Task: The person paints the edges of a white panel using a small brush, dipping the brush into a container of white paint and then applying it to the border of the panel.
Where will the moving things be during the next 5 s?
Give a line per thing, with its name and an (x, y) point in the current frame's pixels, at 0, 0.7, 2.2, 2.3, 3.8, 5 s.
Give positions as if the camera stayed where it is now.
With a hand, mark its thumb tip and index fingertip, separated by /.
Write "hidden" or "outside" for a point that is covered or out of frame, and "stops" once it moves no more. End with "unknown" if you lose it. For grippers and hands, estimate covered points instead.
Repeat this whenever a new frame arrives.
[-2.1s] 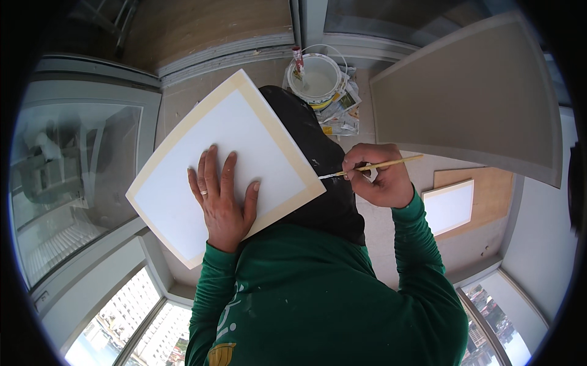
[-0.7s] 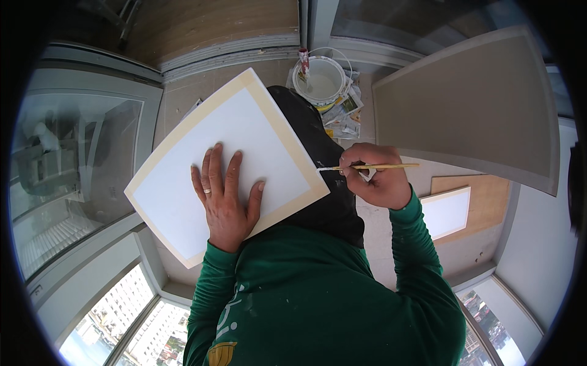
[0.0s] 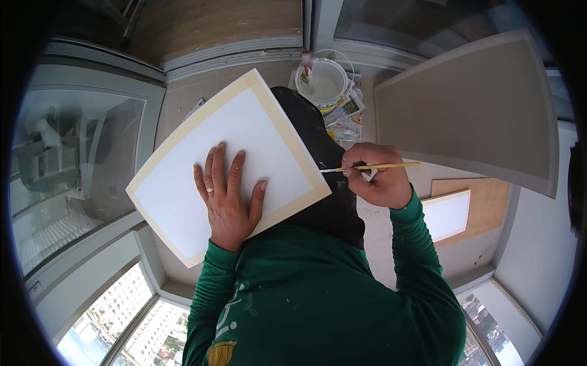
right hand: (351, 173)/(348, 165) (349, 170)/(346, 163) (360, 183)/(354, 180) stops

